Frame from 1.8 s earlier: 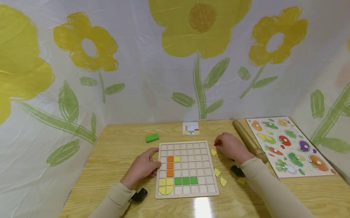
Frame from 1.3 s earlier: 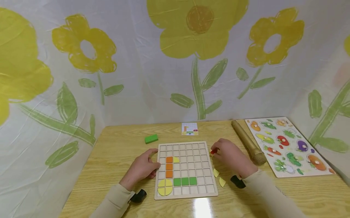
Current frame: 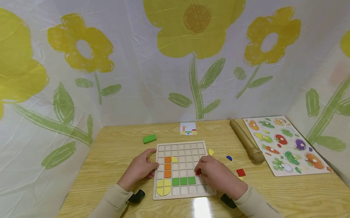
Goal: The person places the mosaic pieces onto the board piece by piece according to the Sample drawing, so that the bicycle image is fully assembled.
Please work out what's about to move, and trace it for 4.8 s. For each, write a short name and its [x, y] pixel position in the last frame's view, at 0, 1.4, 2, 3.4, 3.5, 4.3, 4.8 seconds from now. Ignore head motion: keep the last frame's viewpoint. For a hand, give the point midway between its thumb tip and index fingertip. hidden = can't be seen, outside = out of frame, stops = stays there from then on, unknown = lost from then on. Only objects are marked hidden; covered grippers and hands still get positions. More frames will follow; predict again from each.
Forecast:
red square tile: [241, 173] [241, 172] [240, 172] [206, 171] stops
right hand: [193, 173] [231, 170] [234, 171] [201, 171] stops

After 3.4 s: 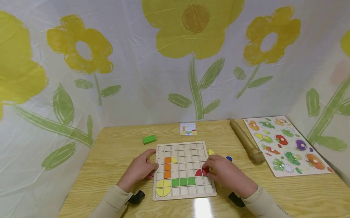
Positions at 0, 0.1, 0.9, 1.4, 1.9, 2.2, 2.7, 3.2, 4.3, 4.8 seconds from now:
yellow quarter-circle tile: [214, 173] [214, 173] [214, 173] [214, 173] [214, 173] [214, 173] [215, 172] [215, 173] [214, 173] [200, 179]
right hand: [201, 172] [200, 172] [200, 171] [201, 170] [209, 168] [209, 171] [208, 172] [211, 171] [210, 172] [196, 177]

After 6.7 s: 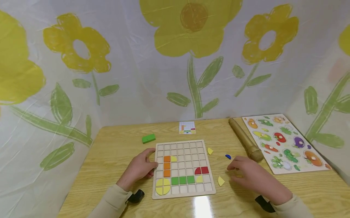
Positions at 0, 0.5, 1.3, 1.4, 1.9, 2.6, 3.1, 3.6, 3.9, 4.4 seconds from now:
yellow quarter-circle tile: [238, 178] [237, 178] [232, 176] [231, 175] [214, 172] [206, 177] stops
right hand: [223, 174] [232, 179] [225, 176] [224, 176] [208, 172] [201, 177] [201, 178] [200, 178] [200, 177] [205, 154]

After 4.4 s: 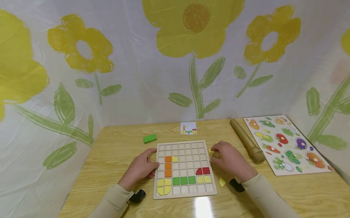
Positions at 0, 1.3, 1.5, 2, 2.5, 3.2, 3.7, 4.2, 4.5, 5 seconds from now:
yellow quarter-circle tile: [212, 152] [208, 174] [205, 182] [202, 187] stops
right hand: [206, 154] [204, 174] [201, 182] [199, 187] [196, 187] [199, 185] [214, 183] [218, 182] [216, 182] [221, 176]

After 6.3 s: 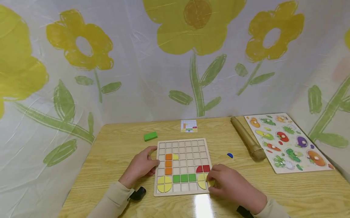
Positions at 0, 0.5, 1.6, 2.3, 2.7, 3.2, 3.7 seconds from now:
blue semicircle tile: [230, 155] [230, 155] [230, 155] [228, 150] [224, 150] [220, 154] [200, 170]
right hand: [205, 183] [207, 183] [225, 167] [224, 154] [218, 150] [214, 155] [196, 170]

